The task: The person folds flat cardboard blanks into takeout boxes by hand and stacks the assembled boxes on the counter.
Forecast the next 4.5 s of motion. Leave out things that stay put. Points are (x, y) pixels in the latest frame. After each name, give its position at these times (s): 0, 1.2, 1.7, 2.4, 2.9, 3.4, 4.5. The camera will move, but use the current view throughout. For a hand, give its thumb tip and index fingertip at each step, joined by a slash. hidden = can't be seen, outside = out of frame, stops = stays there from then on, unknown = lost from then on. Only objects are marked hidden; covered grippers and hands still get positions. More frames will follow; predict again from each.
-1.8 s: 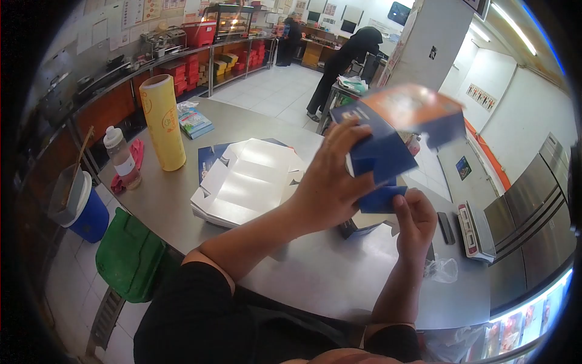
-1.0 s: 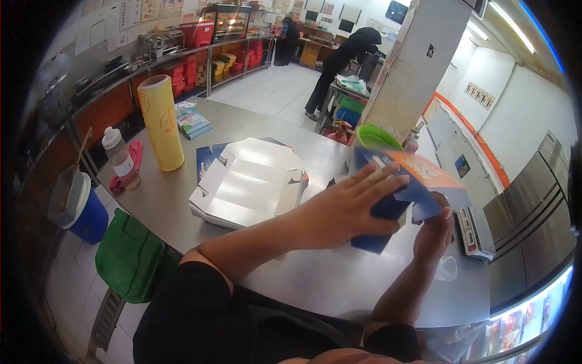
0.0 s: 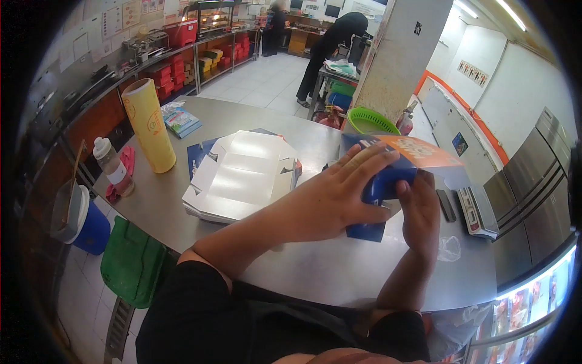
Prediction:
blue and orange cardboard takeout box: (397, 175) (398, 183) (428, 195) (408, 213) (373, 209) (367, 204) (362, 203)
left hand: (355, 221)/(385, 220) (381, 219)/(391, 151) (354, 227)/(361, 210) (355, 246)/(373, 233) (355, 255)/(369, 241) (353, 247)/(359, 239) (351, 241)/(352, 236)
right hand: (401, 181)/(396, 170) (417, 177)/(418, 186) (446, 189)/(449, 174) (413, 208)/(416, 195) (361, 219)/(367, 211) (351, 219)/(363, 217) (350, 219)/(356, 208)

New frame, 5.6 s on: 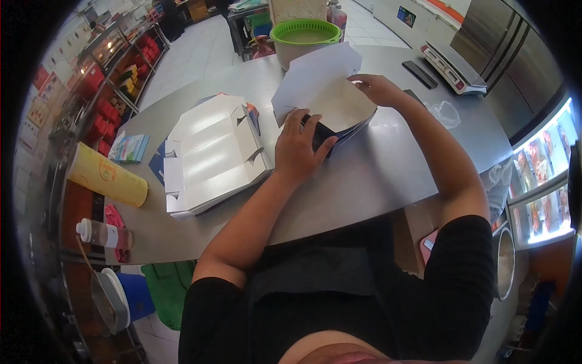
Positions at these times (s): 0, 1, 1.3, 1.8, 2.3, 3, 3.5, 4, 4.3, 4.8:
blue and orange cardboard takeout box: (335, 107) (330, 94) (334, 97) stops
blue and orange cardboard takeout box: (214, 153) (214, 153) (214, 153) (212, 144) (191, 118) (245, 74) (276, 70) (272, 77) (279, 67) (292, 58)
left hand: (334, 138)/(318, 117) (323, 140)/(301, 100) (259, 184)/(247, 154) (243, 171)/(244, 161) (173, 126)/(178, 105) (161, 54)/(199, 33) (278, 84)/(267, 58) (265, 93)/(257, 70) (276, 73)/(262, 58) (305, 80)/(295, 38)
right hand: (355, 86)/(350, 81) (362, 66)/(364, 58) (430, 31)/(421, 16) (502, 64)/(488, 47) (459, 41)/(441, 45) (329, 98)/(302, 56) (379, 90)/(364, 56) (327, 141)/(311, 109) (316, 113)/(302, 79) (335, 126)/(348, 68)

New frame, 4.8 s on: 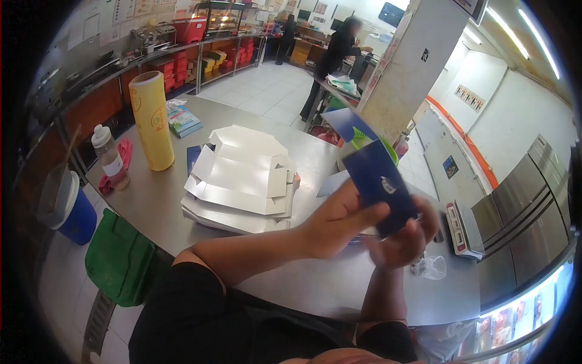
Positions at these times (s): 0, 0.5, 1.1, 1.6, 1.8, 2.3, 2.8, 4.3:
blue and orange cardboard takeout box: (377, 182) (371, 230) (402, 186) (400, 150) (384, 147) (382, 183) (377, 218) (394, 172)
left hand: (384, 208)/(391, 174) (363, 247)/(376, 231) (376, 212)/(388, 198) (370, 186)/(382, 151) (349, 148)/(315, 113) (370, 227)/(402, 159) (364, 255)/(400, 222) (371, 224)/(390, 229)
right hand: (381, 244)/(412, 217) (421, 209)/(425, 189) (439, 206)/(445, 200) (430, 202)/(416, 192) (431, 202)/(405, 193) (422, 285)/(416, 230) (453, 286)/(455, 211) (412, 214)/(406, 220)

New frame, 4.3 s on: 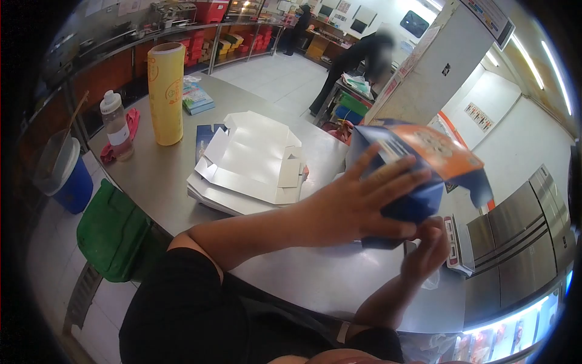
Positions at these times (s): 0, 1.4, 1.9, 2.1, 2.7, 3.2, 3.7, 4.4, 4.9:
blue and orange cardboard takeout box: (414, 177) (420, 219) (417, 214) (426, 213) (425, 208) (429, 232) (375, 204) (367, 204) (364, 201)
left hand: (384, 225)/(404, 232) (372, 252)/(396, 255) (384, 249)/(395, 252) (385, 252)/(400, 253) (385, 243)/(425, 238) (341, 222)/(351, 206) (340, 243)/(357, 230) (348, 238)/(353, 229) (346, 230)/(350, 226)
right hand: (425, 221)/(416, 225) (415, 239)/(416, 228) (406, 231)/(400, 226) (423, 238)/(426, 209) (403, 235)/(419, 216) (418, 233)/(433, 215) (363, 215)/(373, 197) (350, 211)/(359, 208) (353, 207)/(360, 204)

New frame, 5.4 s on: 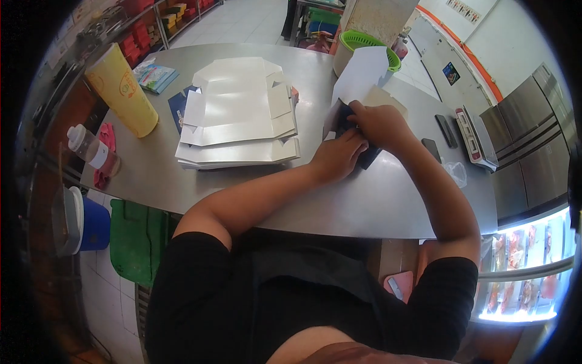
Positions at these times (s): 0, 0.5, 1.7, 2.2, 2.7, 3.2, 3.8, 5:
blue and orange cardboard takeout box: (364, 109) (363, 112) (375, 117) (385, 120) (391, 125) (427, 97) stops
blue and orange cardboard takeout box: (238, 102) (238, 102) (238, 102) (238, 102) (238, 102) (238, 102) (241, 109) (325, 48)
left hand: (362, 148)/(363, 143) (362, 154)/(361, 149) (359, 143)/(349, 129) (365, 145)/(350, 122) (364, 148)/(347, 120) (279, 143)/(273, 112) (250, 162)/(257, 150) (345, 43)/(348, 28)
right hand: (353, 121)/(361, 113) (355, 120)/(358, 109) (397, 103)/(393, 96) (397, 112)/(389, 105) (398, 114)/(390, 106) (423, 108)/(417, 99) (385, 118)/(376, 106) (403, 95)/(419, 60)

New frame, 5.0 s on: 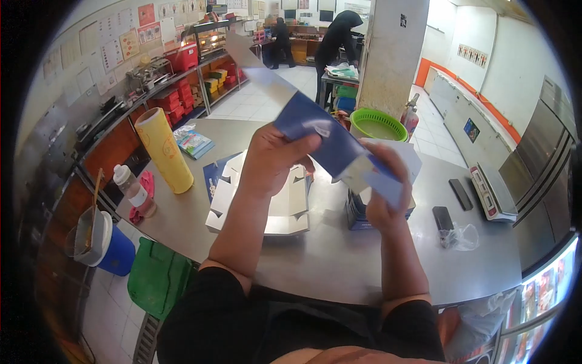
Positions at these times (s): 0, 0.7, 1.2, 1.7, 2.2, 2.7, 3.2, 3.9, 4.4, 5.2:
blue and orange cardboard takeout box: (318, 136) (327, 158) (345, 160) (377, 197) (389, 173) (391, 142) (376, 130) (366, 113) (319, 113) (393, 215)
left hand: (310, 140)/(315, 126) (327, 168)/(329, 143) (350, 187)/(355, 150) (347, 249)/(363, 221) (362, 223)/(353, 169) (352, 179)/(367, 172) (358, 186)/(361, 185) (348, 163)/(316, 119) (329, 154)/(253, 97) (358, 265)/(403, 253)
right hand: (368, 174)/(373, 141) (364, 215)/(359, 180) (358, 199)/(370, 175) (392, 190)/(410, 143) (465, 175)/(469, 163) (400, 158)/(408, 149) (388, 156)/(390, 147) (422, 153)/(400, 150) (400, 154)/(392, 134) (453, 208)/(436, 166)

